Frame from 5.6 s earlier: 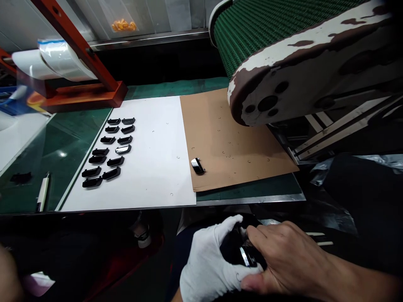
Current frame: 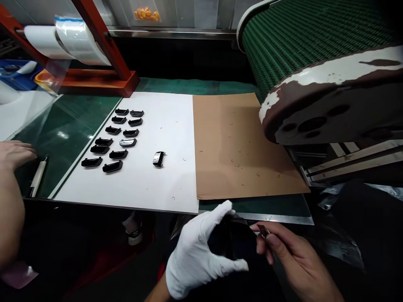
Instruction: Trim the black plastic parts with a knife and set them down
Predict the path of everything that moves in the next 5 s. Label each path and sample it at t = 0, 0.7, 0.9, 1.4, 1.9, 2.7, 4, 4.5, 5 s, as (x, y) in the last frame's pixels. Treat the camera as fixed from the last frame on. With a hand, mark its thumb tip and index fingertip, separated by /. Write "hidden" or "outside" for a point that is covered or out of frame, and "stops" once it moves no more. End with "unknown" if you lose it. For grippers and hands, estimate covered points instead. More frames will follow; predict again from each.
glossy black plastic part: (232, 240) (245, 264) (244, 266) (246, 263) (243, 259) (245, 256) (238, 246) (237, 246) (236, 251)
white-handled trimming knife: (263, 232) (255, 243) (254, 245) (254, 246) (254, 253) (248, 232) (245, 239) (249, 251) (248, 238)
left hand: (251, 272)/(230, 203) outside/(248, 218) outside/(250, 217) (274, 301)/(250, 219) (271, 290)/(246, 217) (271, 285)/(244, 210) (263, 273)/(236, 209) (264, 276)/(233, 205) (272, 298)/(237, 209)
right hand: (266, 233)/(248, 227) outside/(248, 249) outside/(247, 247) outside/(248, 250) outside/(250, 259) outside/(244, 243) (254, 295)/(244, 253) (251, 296)/(246, 264) outside/(243, 244)

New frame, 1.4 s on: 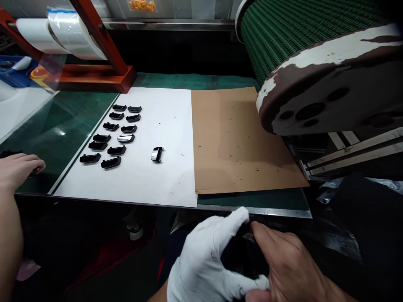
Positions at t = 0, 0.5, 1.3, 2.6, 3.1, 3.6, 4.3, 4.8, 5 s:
glossy black plastic part: (242, 253) (239, 249) (241, 246) (234, 237) (234, 238) (231, 242) (234, 245) (232, 242) (231, 240)
white-handled trimming knife: (251, 237) (250, 244) (244, 223) (242, 231) (245, 242) (244, 229) (245, 227) (244, 231) (243, 231)
left hand: (269, 289)/(246, 210) (266, 279)/(243, 209) (266, 274)/(241, 202) (259, 263)/(233, 201) (260, 266)/(230, 198) (266, 286)/(233, 201) (263, 285)/(237, 204) (258, 273)/(235, 206) (256, 270)/(232, 206)
right hand: outside/(245, 241) outside/(247, 250) outside/(241, 235) (249, 284)/(241, 245) (245, 284)/(242, 255) outside/(239, 235) outside/(246, 240) (238, 297)/(246, 239) (237, 293)/(245, 238)

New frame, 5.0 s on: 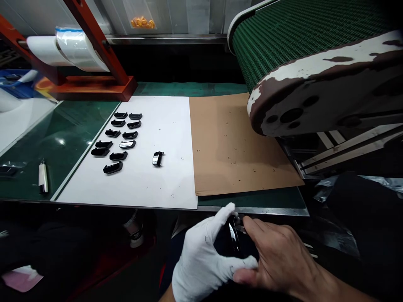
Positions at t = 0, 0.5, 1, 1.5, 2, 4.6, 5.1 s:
white-handled trimming knife: (241, 227) (239, 232) (238, 237) (256, 227) hidden hidden hidden
left hand: (254, 263)/(231, 205) (251, 254)/(227, 202) (246, 246)/(224, 201) (258, 288)/(225, 197) (265, 288)/(229, 200) unknown
right hand: (236, 282)/(244, 236) (236, 273)/(243, 236) (234, 265)/(244, 242) (274, 239)/(243, 227) (251, 234)/(249, 253) unknown

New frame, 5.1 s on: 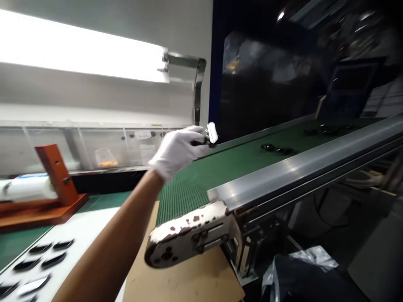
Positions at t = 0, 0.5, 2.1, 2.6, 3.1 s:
glossy black plastic part: (198, 140) outside outside outside outside
glossy black plastic part: (212, 133) outside outside outside outside
black plastic sprue: (206, 138) outside outside outside outside
left hand: (209, 147)/(207, 139) outside outside outside outside

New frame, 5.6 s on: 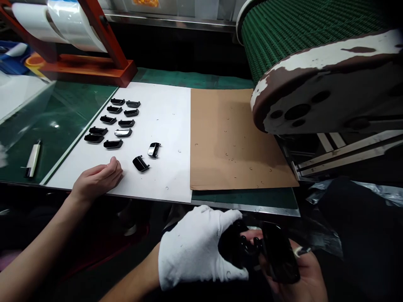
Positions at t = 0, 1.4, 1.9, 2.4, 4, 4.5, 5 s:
white-handled trimming knife: (302, 251) hidden hidden (251, 265) (269, 227) (267, 235) (272, 239)
glossy black plastic part: (232, 246) (236, 258) (230, 252) (222, 263) (207, 171) stops
glossy black plastic part: (279, 252) (259, 243) (271, 243) (233, 260) (236, 238) (233, 239) (226, 234)
black plastic sprue: (251, 246) (246, 249) (250, 247) hidden (256, 232) (253, 240) (240, 233)
left hand: (215, 217)/(210, 207) (269, 287)/(243, 223) (266, 282)/(243, 223) (229, 278)/(220, 258) (260, 282)/(255, 213) (255, 271)/(245, 238) (239, 240)/(229, 228)
right hand: (267, 248)/(247, 236) (243, 251)/(233, 250) (254, 240)/(246, 237) (231, 256)/(224, 257) (251, 231)/(242, 233) (250, 235)/(242, 249) (249, 224)/(237, 226)

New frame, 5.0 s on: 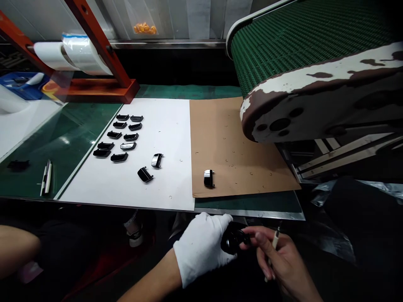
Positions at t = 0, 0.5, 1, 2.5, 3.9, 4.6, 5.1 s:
white-handled trimming knife: (275, 244) (256, 256) (248, 264) hidden (250, 248) (247, 248) (246, 251)
glossy black plastic part: (229, 241) (225, 268) (232, 279) (243, 251) (241, 266) (238, 260) (235, 256)
black plastic sprue: (243, 239) (234, 264) (241, 271) hidden hidden hidden hidden
left hand: (242, 246)/(232, 234) (232, 276)/(228, 252) (240, 287)/(242, 257) (265, 282)/(255, 222) outside/(258, 237) (264, 289)/(250, 238) (262, 285)/(249, 244)
right hand: (251, 230)/(241, 233) (234, 255)/(232, 259) (226, 257)/(234, 273) (328, 239)/(307, 230) outside/(254, 253) outside/(257, 259) outside/(257, 260)

